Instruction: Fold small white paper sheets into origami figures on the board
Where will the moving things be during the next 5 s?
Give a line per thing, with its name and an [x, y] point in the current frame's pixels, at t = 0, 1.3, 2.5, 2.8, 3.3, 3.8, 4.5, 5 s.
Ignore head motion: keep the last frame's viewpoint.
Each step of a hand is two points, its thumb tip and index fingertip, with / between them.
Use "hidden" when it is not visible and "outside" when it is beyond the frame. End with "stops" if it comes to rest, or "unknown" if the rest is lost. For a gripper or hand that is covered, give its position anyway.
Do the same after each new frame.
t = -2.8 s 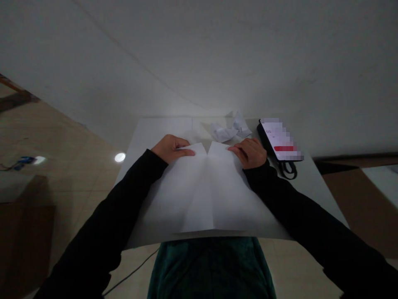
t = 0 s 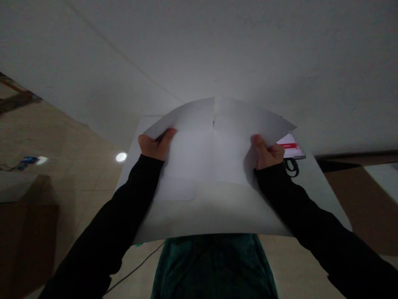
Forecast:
white paper half-sheet: [241, 141] [243, 139] [253, 120] [265, 113] [273, 102] [264, 109] [223, 155] [218, 136]
white paper half-sheet: [185, 141] [182, 136] [179, 109] [185, 116] [168, 100] [165, 120] [164, 140] [164, 140]
left hand: [175, 130]/[170, 129] [174, 128]/[169, 133] [174, 127]/[168, 137] [174, 129]/[165, 138] [166, 124]/[157, 137] [156, 126]/[146, 133] [211, 140]/[199, 156] [205, 138]/[199, 154]
right hand: [255, 137]/[254, 142] [258, 135]/[256, 139] [257, 133]/[259, 135] [269, 126]/[269, 130] [278, 126]/[277, 126] [279, 124]/[279, 126] [253, 132]/[244, 124] [242, 153]/[232, 139]

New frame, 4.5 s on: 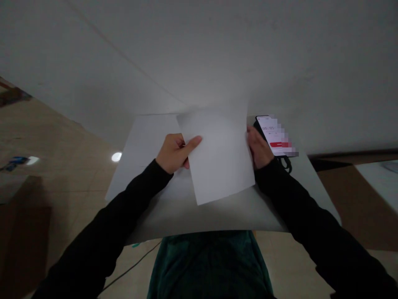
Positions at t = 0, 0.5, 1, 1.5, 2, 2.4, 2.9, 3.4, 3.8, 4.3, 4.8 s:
white paper half-sheet: [219, 154] [214, 135] [236, 144] [230, 138] [225, 138] [223, 140] [224, 139] [223, 142] [223, 141] [217, 138] [221, 141]
left hand: [207, 139]/[196, 155] [201, 137]/[196, 153] [199, 141]/[216, 141] [223, 131]/[218, 133] [218, 133]/[215, 130] [214, 135]/[211, 137] [214, 138]/[213, 132] [212, 142]/[214, 139] [214, 143]/[213, 139] [208, 134]/[204, 134] [213, 137]/[208, 134]
right hand: [248, 132]/[239, 124] [237, 152]/[228, 138] [243, 137]/[247, 126] [227, 144]/[232, 132] [217, 144]/[220, 141] [224, 141]/[224, 136] [217, 145]/[218, 145] [216, 148]/[216, 149] [216, 148]/[217, 149] [212, 154]/[214, 159] [231, 134]/[231, 133]

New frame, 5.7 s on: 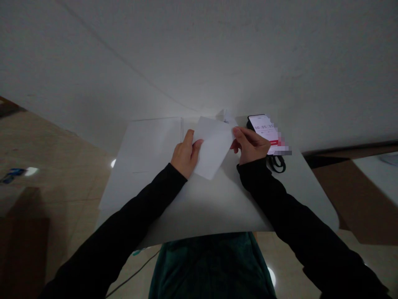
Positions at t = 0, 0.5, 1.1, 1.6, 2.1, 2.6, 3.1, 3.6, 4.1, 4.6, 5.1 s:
white paper half-sheet: [213, 145] [209, 144] [207, 140] [204, 137] [201, 136] [195, 132] [193, 133] [201, 135] [201, 141] [209, 150] [206, 161]
left hand: [203, 142]/[200, 136] [198, 139]/[194, 134] [197, 137]/[194, 135] [193, 135]/[190, 134] [189, 133]/[187, 134] [184, 130]/[181, 132] [183, 129]/[181, 133] [195, 134]/[191, 133] [196, 142]/[195, 143] [189, 142]/[197, 136] [202, 152]/[204, 148]
right hand: [235, 128]/[234, 129] [217, 140]/[219, 147] [214, 143]/[218, 148] [210, 146]/[213, 155] [208, 147]/[214, 160] [205, 150]/[205, 161] [205, 152]/[212, 166] [214, 143]/[218, 156] [221, 136]/[216, 144] [225, 158]/[218, 156] [218, 152]/[218, 154]

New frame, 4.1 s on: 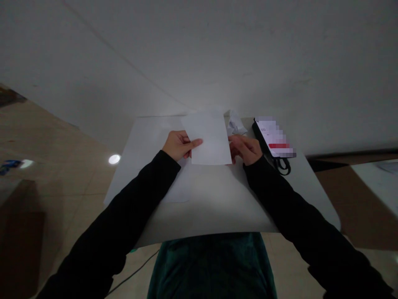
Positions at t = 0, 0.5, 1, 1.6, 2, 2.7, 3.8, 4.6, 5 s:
white paper half-sheet: [208, 140] [217, 149] [214, 160] [225, 160] [231, 160] [232, 161] [229, 162] [223, 161] [227, 160]
left hand: [204, 141]/[201, 142] [199, 140]/[204, 134] [211, 151]/[212, 147] [221, 152]/[212, 145] [221, 152]/[218, 148] [224, 152]/[219, 148] [224, 151]/[219, 150] [213, 142]/[210, 142] [217, 146]/[213, 145]
right hand: [231, 136]/[224, 144] [234, 157]/[227, 156] [226, 151]/[225, 154] [231, 148]/[231, 147] [232, 149]/[234, 149] [230, 151]/[233, 151] [227, 151]/[233, 153] [233, 139]/[230, 139] [238, 136]/[236, 134]

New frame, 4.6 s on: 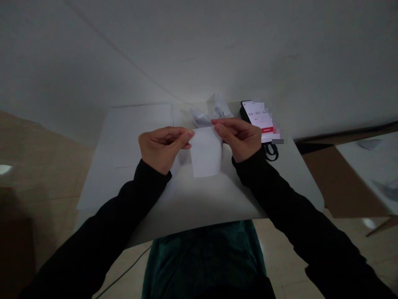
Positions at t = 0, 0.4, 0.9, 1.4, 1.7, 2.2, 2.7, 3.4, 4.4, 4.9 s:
white paper half-sheet: [206, 152] [210, 151] [206, 149] [198, 142] [193, 140] [187, 136] [188, 133] [194, 178] [199, 152] [202, 151]
left hand: [193, 132]/[190, 132] [197, 137]/[193, 135] [191, 130]/[187, 130] [184, 124]/[178, 126] [180, 122]/[175, 123] [174, 120]/[169, 121] [169, 117]/[164, 118] [204, 167]/[197, 166] [186, 141]/[186, 143] [182, 148]/[192, 128]
right hand: [214, 126]/[212, 127] [220, 122]/[218, 121] [211, 127]/[209, 137] [206, 135]/[206, 143] [200, 141]/[201, 147] [195, 146]/[198, 151] [203, 140]/[208, 162] [194, 174]/[215, 185] [207, 139]/[204, 145] [208, 135]/[208, 142]

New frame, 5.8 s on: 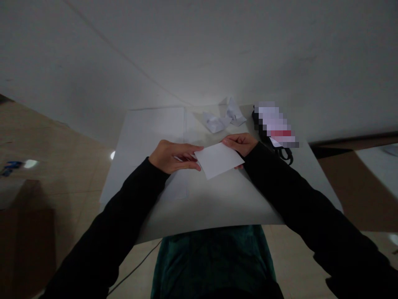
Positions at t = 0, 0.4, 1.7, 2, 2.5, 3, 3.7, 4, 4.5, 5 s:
white paper half-sheet: [218, 160] [218, 160] [209, 152] [206, 153] stops
left hand: [201, 170]/[203, 150] [201, 157]/[206, 149] [196, 169]/[205, 167] [198, 169]/[204, 169] [201, 169]/[205, 159] [200, 168]/[209, 161] [200, 168]/[209, 162] [200, 167]/[210, 161] [203, 168]/[214, 161] [204, 167]/[214, 159]
right hand: [221, 140]/[219, 147] [218, 141]/[214, 147] [222, 161]/[217, 161] [216, 152]/[219, 151] [212, 147]/[213, 147] [212, 146]/[215, 142] stops

